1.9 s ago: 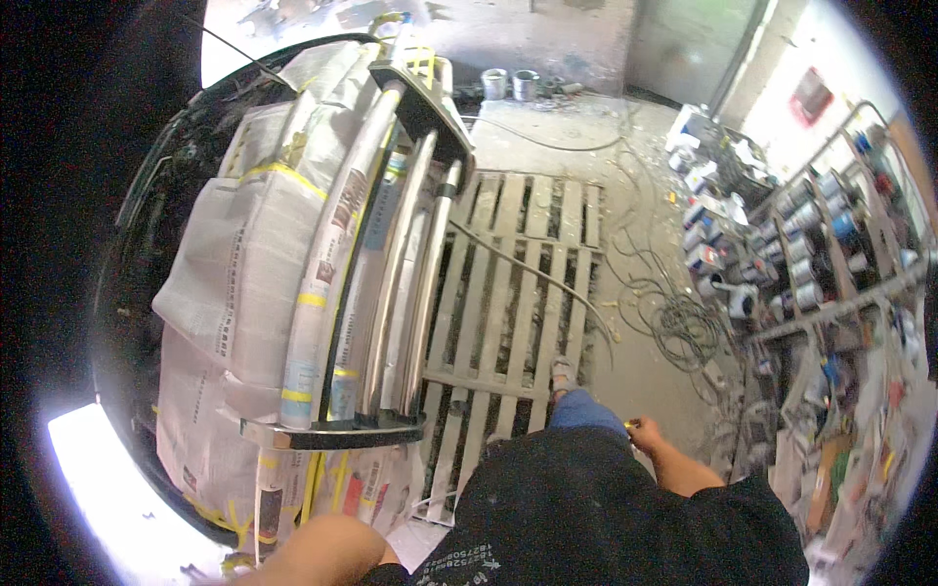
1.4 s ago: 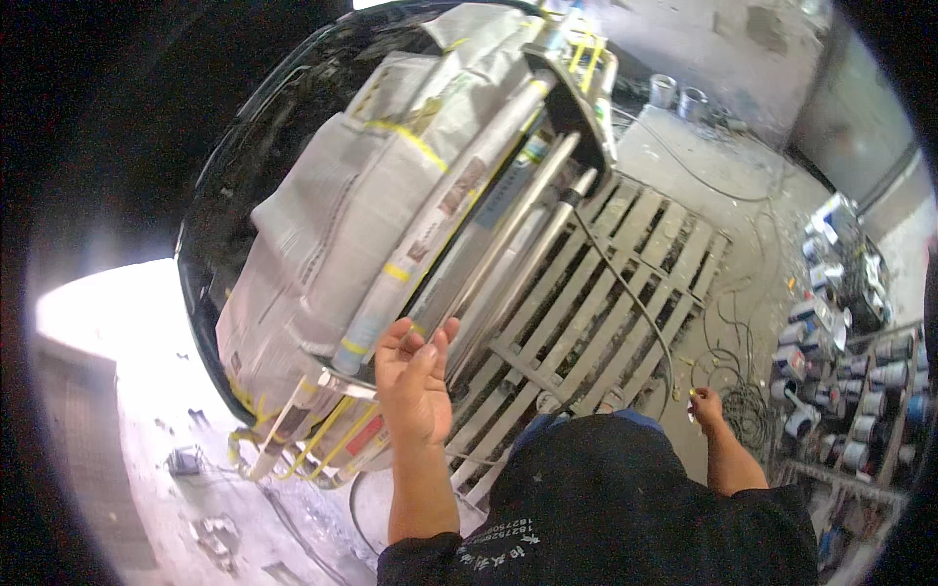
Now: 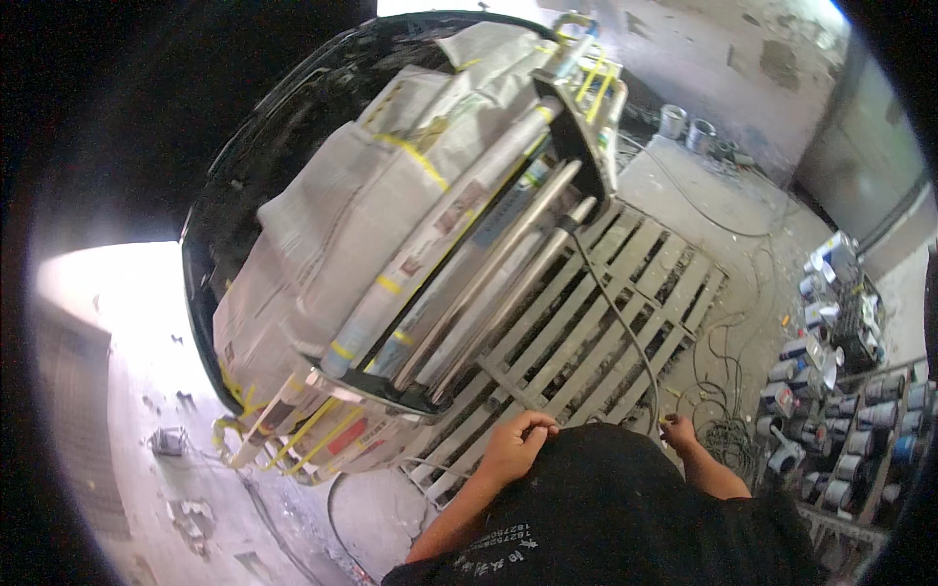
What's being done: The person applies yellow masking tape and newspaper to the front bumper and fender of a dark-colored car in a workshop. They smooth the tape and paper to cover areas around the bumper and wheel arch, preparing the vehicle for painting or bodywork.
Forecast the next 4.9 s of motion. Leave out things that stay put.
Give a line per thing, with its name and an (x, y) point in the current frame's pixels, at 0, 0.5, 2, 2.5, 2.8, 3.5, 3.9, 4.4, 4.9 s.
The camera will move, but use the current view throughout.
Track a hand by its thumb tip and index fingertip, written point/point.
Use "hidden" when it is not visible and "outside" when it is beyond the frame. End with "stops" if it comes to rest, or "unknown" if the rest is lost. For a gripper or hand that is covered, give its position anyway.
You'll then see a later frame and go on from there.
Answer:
yellow masking tape roll: (665, 426) (682, 443) (778, 208) (755, 110) (746, 96) (719, 61) (696, 37) (692, 1) outside
left hand: (544, 427)/(553, 421) (613, 389)/(610, 382) (748, 183)/(749, 196) (768, 69)/(778, 73) (755, 15)/(754, 22) outside/(754, 2) outside outside outside
right hand: (664, 425)/(667, 418) (681, 438)/(684, 436) (782, 207)/(784, 202) (764, 108)/(760, 107) (754, 93)/(751, 93) (723, 57)/(719, 55) (699, 35)/(690, 35) outside outside

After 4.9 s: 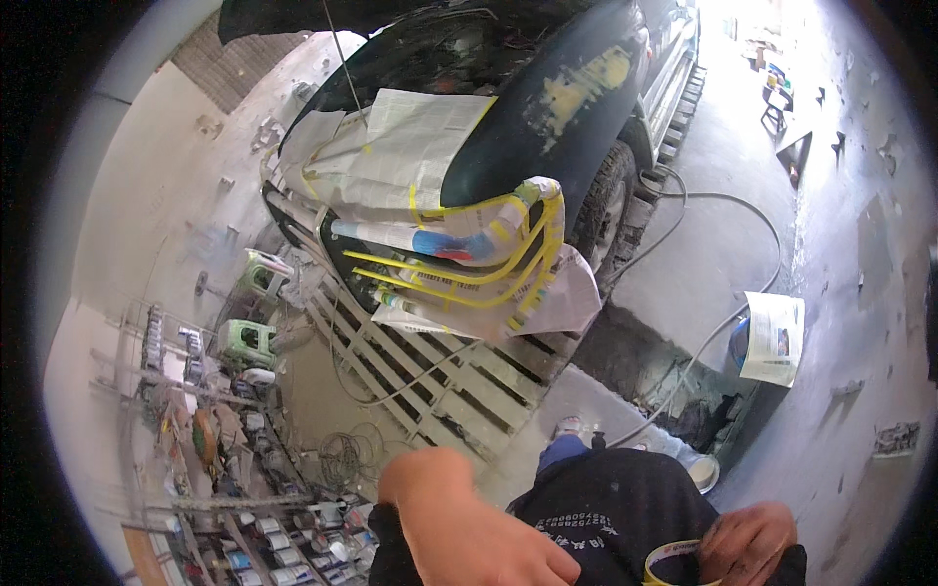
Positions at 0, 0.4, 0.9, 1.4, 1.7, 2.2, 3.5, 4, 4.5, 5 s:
yellow masking tape roll: (680, 567) (740, 559) (753, 362) (761, 338) (766, 304) (777, 333) (756, 369) (749, 375) (791, 312) (797, 184)
newspaper sheet: (772, 338) (772, 338) (772, 338) (772, 338) (772, 338) (772, 338) (767, 316) (771, 315) (789, 220) (744, 169)
left hand: outside outside (635, 495)/(643, 493) (685, 264)/(693, 276) (695, 260)/(695, 266) (732, 291)/(729, 294) (758, 280)/(756, 283) (760, 272)/(756, 275) (775, 189)/(777, 191) (722, 139)/(724, 140)
right hand: outside (800, 576)/(788, 577) (773, 366)/(768, 341) (767, 336)/(762, 316) (767, 297)/(762, 291) (776, 323)/(771, 325) (755, 361)/(753, 363) (746, 366)/(746, 367) (787, 302)/(788, 302) (792, 179)/(787, 176)

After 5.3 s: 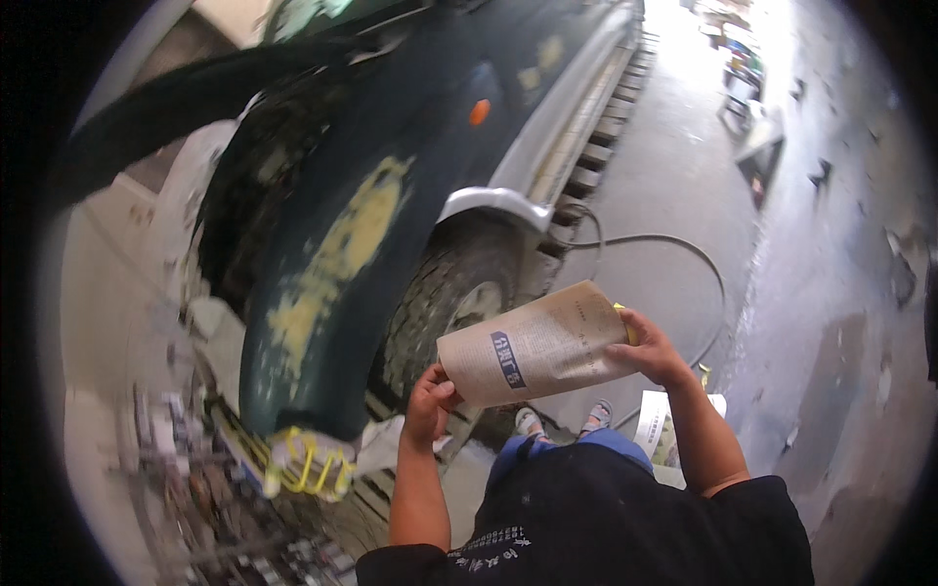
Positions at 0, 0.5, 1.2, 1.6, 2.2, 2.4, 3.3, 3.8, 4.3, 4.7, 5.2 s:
yellow masking tape roll: (627, 325) (460, 399) (337, 558) (277, 523) (264, 562) (256, 548) (217, 442) (238, 443) (255, 447) (272, 454) (269, 455)
newspaper sheet: (533, 347) (436, 443) (368, 569) (310, 560) (279, 569) (268, 561) (234, 482) (222, 434) (232, 392) (246, 381) (245, 386)
left hand: (447, 385)/(456, 363) (413, 473)/(393, 433) (343, 573)/(343, 568) (301, 571)/(307, 576) (266, 567)/(269, 558) (257, 562)/(260, 556) (230, 517)/(232, 517) (194, 417)/(196, 417) (209, 348)/(211, 348) (224, 340)/(224, 340) (218, 340)/(220, 342)
right hand: (608, 352)/(602, 317) (486, 438)/(456, 417) (355, 577)/(343, 563) (285, 535)/(272, 525) (273, 578)/(255, 554) (261, 558)/(249, 544) (219, 443)/(210, 431) (240, 441)/(235, 430) (252, 442)/(257, 440) (269, 448)/(276, 448) (267, 449)/(274, 447)

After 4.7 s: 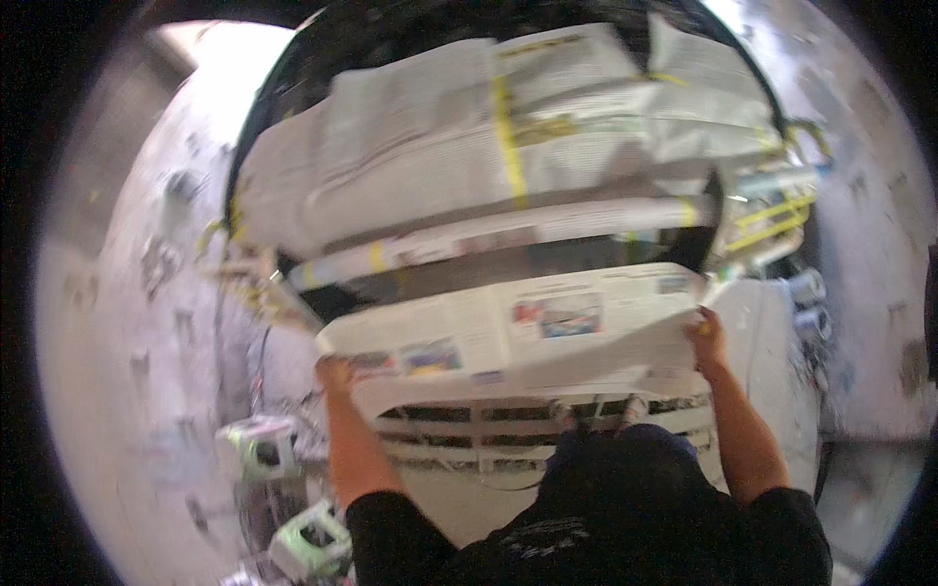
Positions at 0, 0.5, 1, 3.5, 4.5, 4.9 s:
yellow masking tape roll: (703, 327) (708, 325) (709, 330) (515, 432) (622, 357) (616, 371)
newspaper sheet: (506, 337) (512, 342) (511, 347) (434, 525) (502, 493) (455, 528)
left hand: (349, 361)/(345, 362) (350, 349)/(355, 352) (339, 357)/(340, 362) outside (426, 547)/(420, 516) outside
right hand: (689, 331)/(699, 311) (691, 329)/(699, 311) (695, 336)/(703, 315) (503, 471)/(471, 427) (603, 372)/(594, 341) (561, 419)/(524, 396)

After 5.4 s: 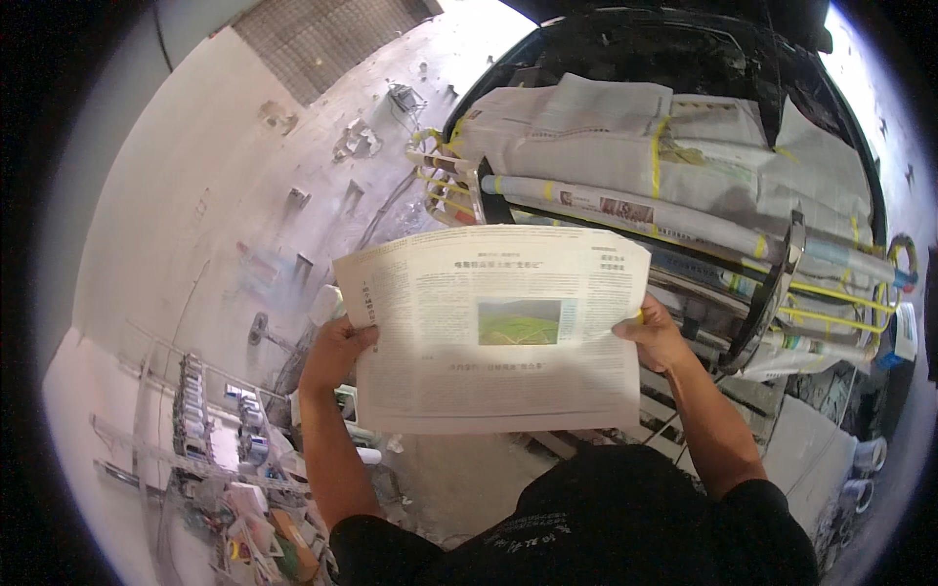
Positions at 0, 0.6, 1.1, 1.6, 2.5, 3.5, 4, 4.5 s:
yellow masking tape roll: (640, 316) (674, 306) (684, 320) (673, 302) (664, 329) (685, 317) (684, 309) (659, 324)
newspaper sheet: (495, 330) (517, 358) (528, 359) (523, 347) (594, 377) (601, 368) (598, 366) (590, 344)
left hand: (374, 333)/(381, 327) (391, 315)/(395, 313) (404, 298)/(415, 298) (496, 295)/(500, 272) (539, 372)/(528, 307) (562, 323)/(561, 317) (560, 319)/(558, 317) (536, 303)/(539, 302)
right hand: (613, 328)/(609, 294) (658, 320)/(661, 287) (666, 334)/(668, 307) (651, 316)/(650, 281) (630, 352)/(630, 328) (647, 326)/(652, 290) (650, 313)/(654, 280) (628, 327)/(636, 292)

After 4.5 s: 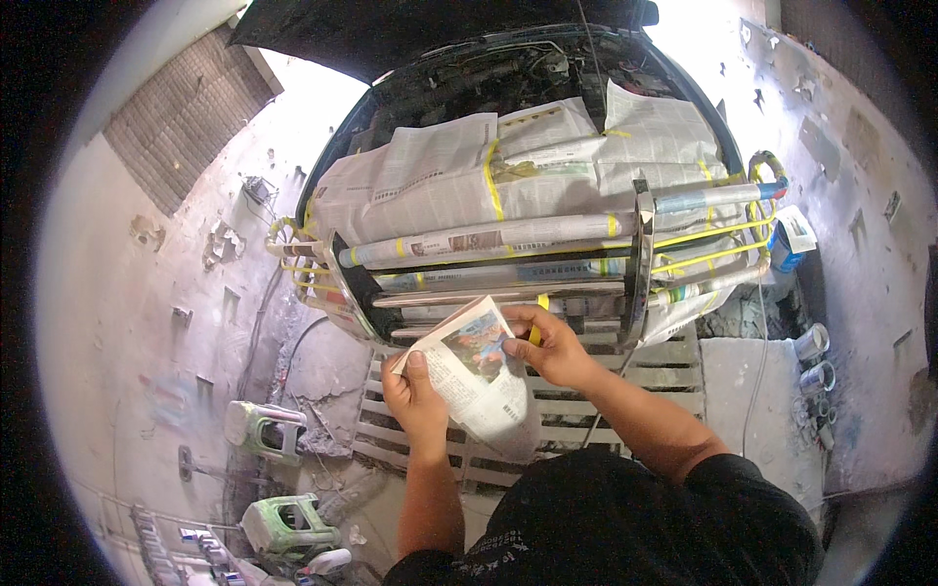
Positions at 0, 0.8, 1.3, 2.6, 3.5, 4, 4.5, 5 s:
yellow masking tape roll: (535, 331) (515, 325) (504, 327) (502, 362) (584, 395) (727, 421) (856, 368) (869, 297)
newspaper sheet: (476, 374) (447, 368) (434, 365) (392, 341) (487, 286) (716, 270) (829, 346) (839, 284)
left hand: (413, 354)/(416, 352) (361, 324)/(367, 321) (345, 306)/(350, 304) (294, 264)/(299, 265) (419, 201)/(422, 202) (685, 172)/(677, 169) (828, 286)/(823, 287) (821, 251)/(820, 251)
right hand: (506, 346)/(503, 312) (483, 341)/(479, 316) (478, 341)/(473, 319) (480, 388)/(469, 356) (564, 406)/(565, 373) (711, 424)/(720, 400) (843, 357)/(859, 339) (855, 288)/(863, 276)

